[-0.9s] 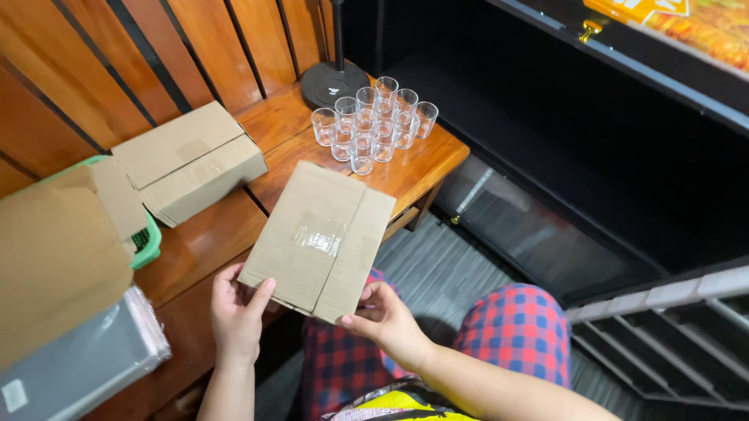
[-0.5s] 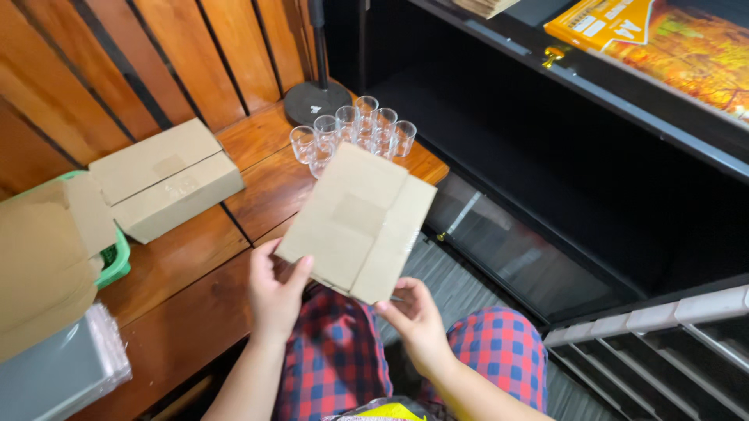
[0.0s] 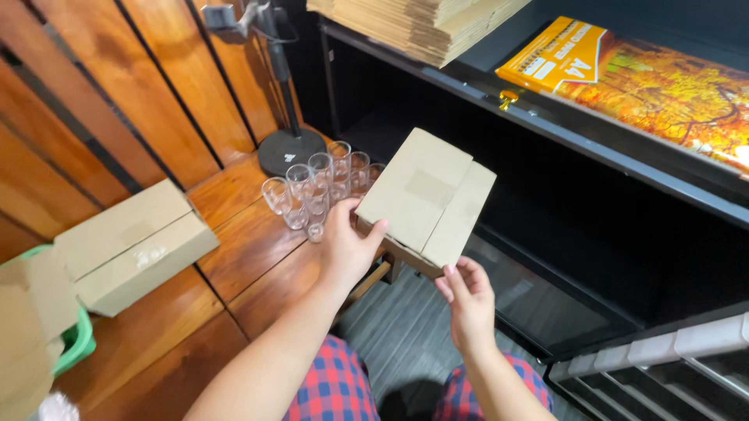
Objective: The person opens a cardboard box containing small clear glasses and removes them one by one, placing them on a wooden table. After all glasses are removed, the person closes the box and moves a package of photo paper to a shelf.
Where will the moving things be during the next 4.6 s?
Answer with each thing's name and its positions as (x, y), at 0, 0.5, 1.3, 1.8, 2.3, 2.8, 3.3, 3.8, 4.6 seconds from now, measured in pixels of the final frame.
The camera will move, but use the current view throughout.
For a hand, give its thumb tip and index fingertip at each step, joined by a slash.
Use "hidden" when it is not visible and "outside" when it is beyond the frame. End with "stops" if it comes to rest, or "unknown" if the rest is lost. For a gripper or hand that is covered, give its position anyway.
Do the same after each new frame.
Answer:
small brown cardboard box: (426, 199) (434, 137) (394, 128) (383, 123) (382, 121) (382, 115) (381, 119) stops
left hand: (383, 223)/(361, 205) (399, 147)/(383, 135) (361, 134)/(349, 126) (347, 132)/(336, 121) (350, 129)/(338, 116) (377, 137)/(383, 135) (388, 136)/(391, 125) (380, 129)/(374, 112) (310, 280)/(309, 271)
right hand: (449, 269)/(455, 260) (450, 181)/(456, 183) (398, 151)/(410, 158) (387, 162)/(397, 153) (396, 163)/(402, 154) (405, 186)/(404, 177) (400, 185)/(397, 180) (411, 188)/(408, 182) (454, 309)/(451, 304)

